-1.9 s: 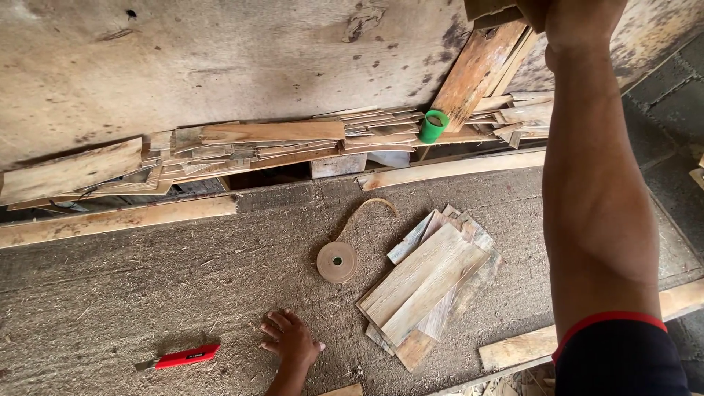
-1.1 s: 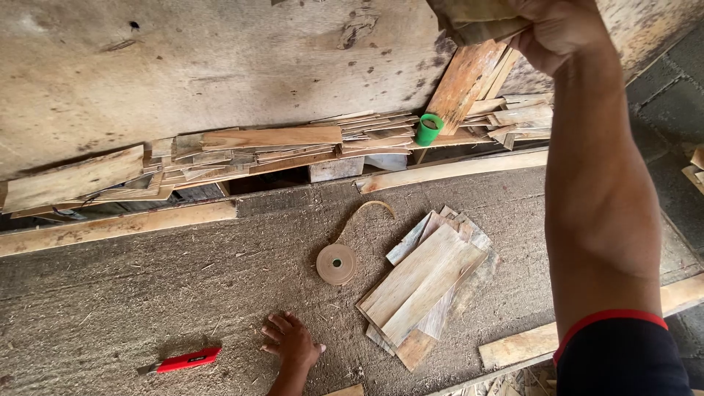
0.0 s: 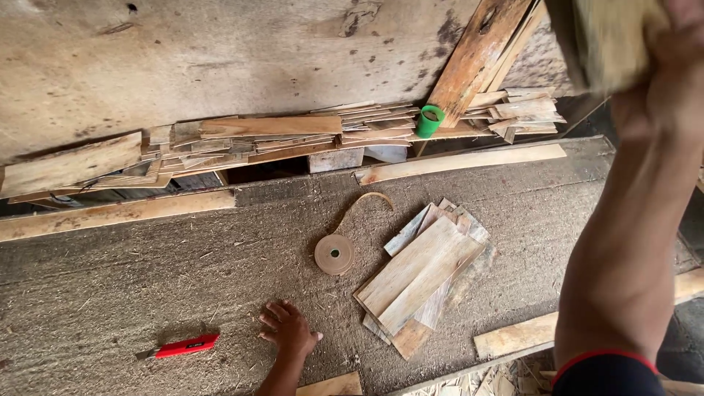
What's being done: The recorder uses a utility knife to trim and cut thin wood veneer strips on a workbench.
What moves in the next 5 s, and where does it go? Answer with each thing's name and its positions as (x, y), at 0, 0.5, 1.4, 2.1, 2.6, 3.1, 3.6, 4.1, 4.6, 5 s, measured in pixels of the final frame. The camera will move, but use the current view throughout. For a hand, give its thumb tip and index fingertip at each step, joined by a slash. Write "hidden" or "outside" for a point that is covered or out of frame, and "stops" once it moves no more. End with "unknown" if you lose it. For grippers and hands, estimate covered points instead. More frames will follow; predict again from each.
bunch of veneer sheets: (605, 42) (595, 222) (475, 241) (479, 239) (466, 228) stops
short wide notched veneer sheet: hidden hidden hidden hidden hidden (547, 260) (550, 253) (388, 265) (348, 283) (314, 304)
left hand: (323, 336)/(279, 300) (315, 333)/(277, 298) (313, 347)/(307, 346) outside outside outside (337, 386)/(327, 388) (365, 320)/(365, 319) (304, 313)/(298, 303) (267, 328)/(260, 317)
right hand: (670, 81)/(674, 53) (610, 360)/(619, 338) (427, 301)/(447, 289) (461, 277)/(476, 279) (501, 287)/(515, 291) (534, 289)/(537, 289) (546, 302)/(540, 298) (395, 311)/(393, 302) (464, 284)/(470, 280) (483, 274)/(495, 279)

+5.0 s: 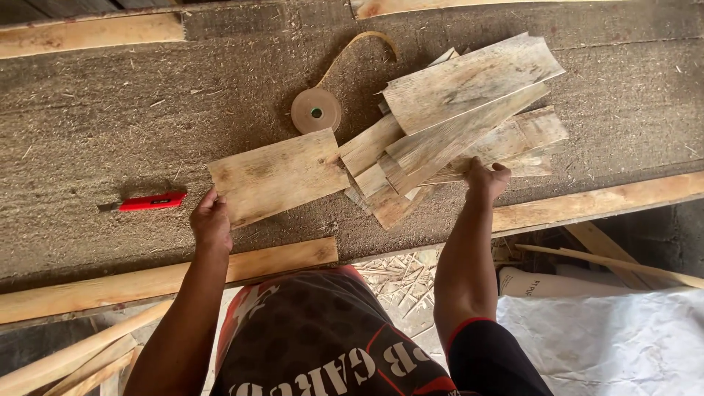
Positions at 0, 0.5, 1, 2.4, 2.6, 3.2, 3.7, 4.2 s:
red utility knife: (150, 202) (150, 202) (150, 202) (150, 202) (150, 202) (150, 202) (148, 204) (193, 210)
short wide notched veneer sheet: (279, 177) (282, 175) (281, 166) (276, 163) (281, 167) (271, 191) (304, 186) (304, 186)
long veneer strip: (508, 140) (594, 126) (438, 131) (87, 152) (98, 156) (132, 134) (152, 125) (152, 125)
left hand: (224, 198)/(217, 186) (226, 193)/(220, 182) (278, 169)/(280, 163) (25, 184)/(30, 179) (35, 180)/(40, 176) (72, 159)/(68, 145) (55, 173)/(52, 166) (105, 159)/(99, 152)
right hand: (475, 159)/(489, 166) (529, 158)/(534, 158) (387, 165)/(388, 163) (237, 209)/(216, 150) (245, 216)/(219, 150) (213, 239)/(187, 172) (140, 214)/(139, 196) (177, 220)/(175, 193)

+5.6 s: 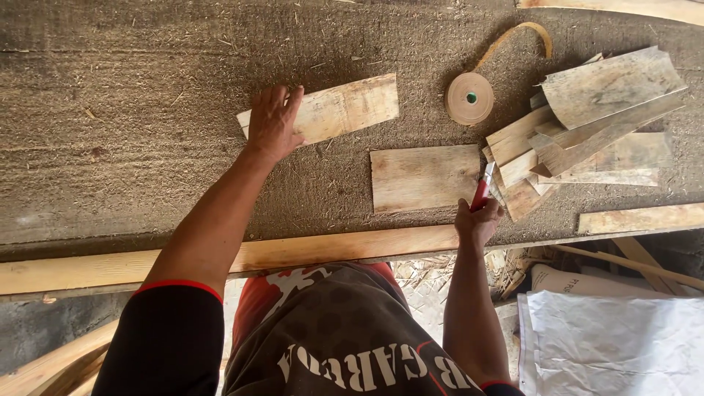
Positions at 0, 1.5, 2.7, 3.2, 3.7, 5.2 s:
red utility knife: (482, 191) (450, 179) (392, 161) (417, 162) (440, 163) (379, 155)
short wide notched veneer sheet: (426, 178) (426, 178) (426, 178) (426, 178) (426, 178) (330, 117)
long veneer strip: (321, 112) (310, 122) (287, 120) (328, 147) (357, 157) (365, 109)
left hand: (301, 146)/(298, 87) (284, 156)/(281, 145) (307, 158)/(302, 153) (302, 164)/(295, 160) (292, 158)/(278, 148) (327, 143)/(328, 141)
right hand: (460, 203)/(483, 203) (430, 190)/(451, 189) (373, 169)/(378, 166) (395, 166)/(401, 164) (424, 173)/(430, 165) (365, 169)/(385, 164)

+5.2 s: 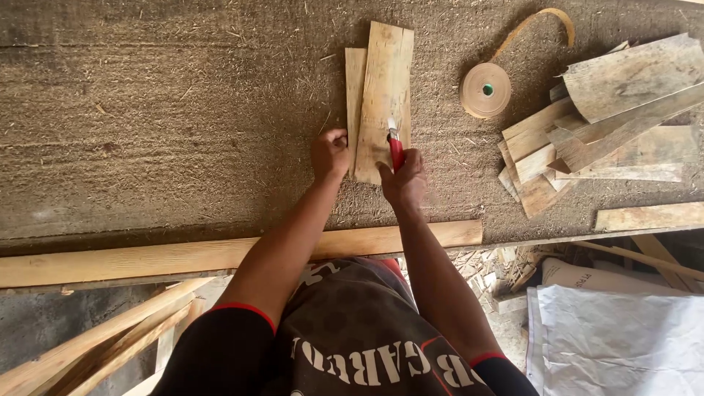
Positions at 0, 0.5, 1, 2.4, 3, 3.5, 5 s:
red utility knife: (396, 150) (409, 140) (421, 138) (397, 136) stops
short wide notched veneer sheet: (359, 110) (396, 106) stops
long veneer strip: (385, 101) (387, 103) (391, 93) (368, 96) stops
left hand: (344, 136)/(345, 133) (342, 147)/(344, 137) (338, 149)/(347, 140) (351, 156)/(350, 118) (346, 148)/(351, 119) (347, 149)/(350, 119) (326, 135)/(350, 119)
right hand: (382, 163)/(403, 159) (394, 158)/(411, 150) (404, 153)/(409, 149) (390, 149)/(393, 147) stops

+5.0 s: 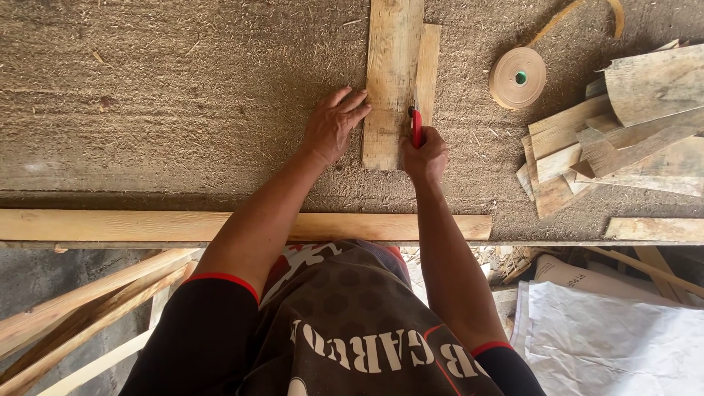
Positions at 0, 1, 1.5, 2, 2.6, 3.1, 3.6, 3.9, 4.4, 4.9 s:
red utility knife: (416, 125) (414, 127) (442, 145) (415, 153) (414, 155) (462, 199) (492, 202) (450, 178) (428, 160) (429, 161)
long veneer strip: (393, 79) (391, 80) (390, 78) (387, 80) (384, 78) (386, 76) (395, 96) stops
left hand: (343, 121)/(371, 106) (374, 146)/(369, 104) (363, 133)/(363, 110) (369, 149)/(365, 105) (361, 145)/(366, 101) (362, 145)/(365, 102) (364, 141)/(371, 118) (368, 155)/(361, 145) (364, 163)/(365, 152) (360, 162)/(360, 152)
right hand: (406, 142)/(414, 138) (406, 143)/(413, 140) (430, 153)/(434, 152) (400, 164)/(410, 166) (398, 164)/(412, 167) (445, 203)/(454, 204) (478, 207)/(487, 207) (444, 185)/(447, 186) (419, 169)/(427, 169) (416, 169)/(423, 171)

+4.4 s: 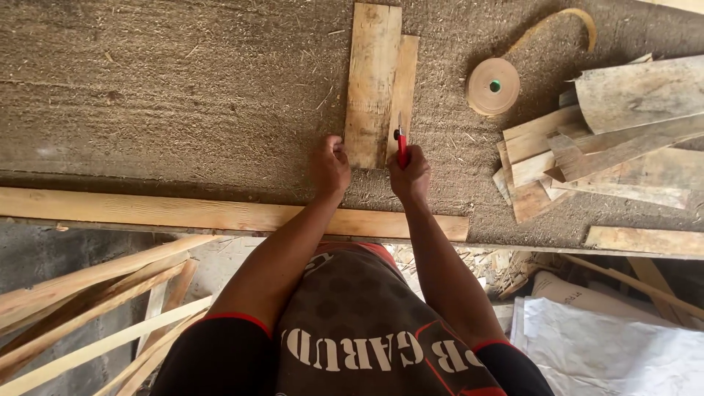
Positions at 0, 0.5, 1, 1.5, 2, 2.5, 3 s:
red utility knife: (401, 148) (403, 149) (405, 150) (419, 141) (525, 192) (419, 155) (408, 132)
short wide notched veneer sheet: (403, 99) (403, 99) (400, 105) (393, 106) (518, 129) (392, 103) (380, 91)
long veneer strip: (372, 86) (373, 89) (372, 88) (321, 69) (330, 86) (338, 81) (333, 79)
left hand: (339, 151)/(340, 140) (338, 152)/(339, 142) (346, 144)/(344, 139) (255, 94)/(263, 94) (273, 58)/(282, 61) (288, 82)/(285, 47) (285, 102)/(269, 34)
right hand: (393, 157)/(402, 158) (391, 157)/(399, 159) (393, 159)/(402, 159) (406, 154)/(416, 155) (499, 190)/(504, 192) (401, 160)/(403, 161) (395, 137)/(398, 139)

